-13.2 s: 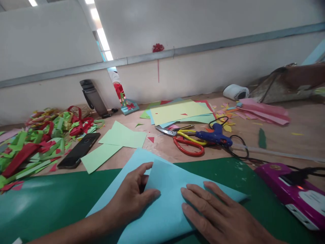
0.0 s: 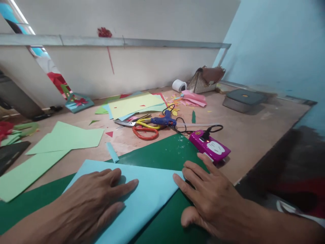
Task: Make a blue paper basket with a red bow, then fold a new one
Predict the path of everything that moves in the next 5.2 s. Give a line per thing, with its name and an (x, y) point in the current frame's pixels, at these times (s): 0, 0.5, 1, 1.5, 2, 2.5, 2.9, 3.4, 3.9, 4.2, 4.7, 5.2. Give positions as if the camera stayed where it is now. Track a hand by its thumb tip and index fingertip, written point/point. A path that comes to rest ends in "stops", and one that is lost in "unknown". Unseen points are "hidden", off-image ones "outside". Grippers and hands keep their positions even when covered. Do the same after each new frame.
light blue paper sheet: (129, 197) (134, 198) (130, 198) (126, 201) (120, 210) (114, 212) (97, 206) (104, 207) (87, 222) (91, 222) (95, 222) (98, 215)
right hand: (177, 220)/(174, 178) outside/(183, 193) (164, 191)/(173, 187) (137, 207)/(131, 173) (128, 209)/(127, 171) (132, 204)/(127, 171) (132, 202)/(127, 171) (179, 171)/(167, 156) (169, 209)/(157, 191) (168, 213)/(157, 189) (169, 211)/(157, 189) (174, 199)/(167, 196)

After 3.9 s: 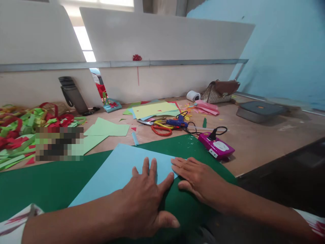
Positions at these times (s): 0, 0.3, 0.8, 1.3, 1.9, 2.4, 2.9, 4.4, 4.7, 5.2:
light blue paper sheet: (124, 175) (127, 176) (128, 179) (129, 176) (136, 165) (133, 167) (134, 169) (140, 168) stops
left hand: (181, 226)/(173, 172) outside/(153, 188) outside/(111, 218) unknown
right hand: (178, 182)/(170, 170) (177, 184)/(169, 169) (178, 183)/(170, 168) (182, 174)/(177, 175) (163, 196)/(163, 175) (195, 194)/(191, 168) (189, 177)/(188, 161) (160, 151)/(156, 144) (158, 158)/(154, 145) (158, 162)/(152, 141)

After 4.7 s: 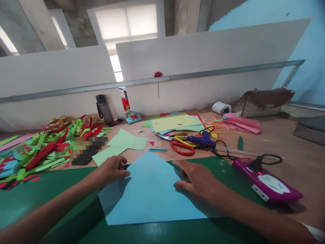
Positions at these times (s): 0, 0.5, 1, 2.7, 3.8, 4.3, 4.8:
light blue paper sheet: (155, 193) (156, 190) (155, 190) (163, 199) (161, 205) (163, 197) (158, 205)
left hand: (129, 171)/(127, 166) (137, 167)/(136, 161) (140, 160)/(139, 159) (144, 205)/(158, 197) (130, 233)/(139, 226) (139, 228)/(137, 232) outside
right hand: (177, 184)/(172, 166) (177, 190)/(171, 161) (190, 218)/(192, 227) (190, 175)/(183, 150) (194, 203)/(195, 209) (192, 204)/(196, 207) (189, 209)/(187, 214)

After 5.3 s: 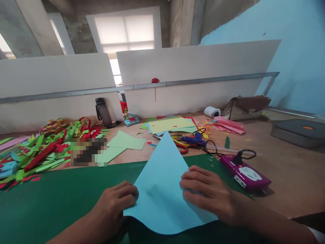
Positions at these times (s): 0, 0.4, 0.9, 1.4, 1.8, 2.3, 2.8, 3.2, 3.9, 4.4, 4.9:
light blue paper sheet: (165, 186) (161, 173) (158, 170) (159, 169) stops
left hand: (134, 202)/(137, 209) (136, 189)/(130, 196) (135, 184)/(123, 191) (137, 180)/(121, 185) (136, 179)/(123, 184) (137, 179)/(125, 183) (135, 181)/(127, 184) (134, 180)/(122, 186) stops
right hand: (193, 197)/(185, 199) (183, 182)/(189, 187) (178, 177)/(172, 157) (179, 171)/(175, 152) (179, 176)/(173, 153) (180, 173)/(175, 152) (179, 171)/(175, 151) (179, 171)/(175, 151) (179, 171)/(175, 152) (179, 172)/(175, 151) (181, 175)/(176, 152)

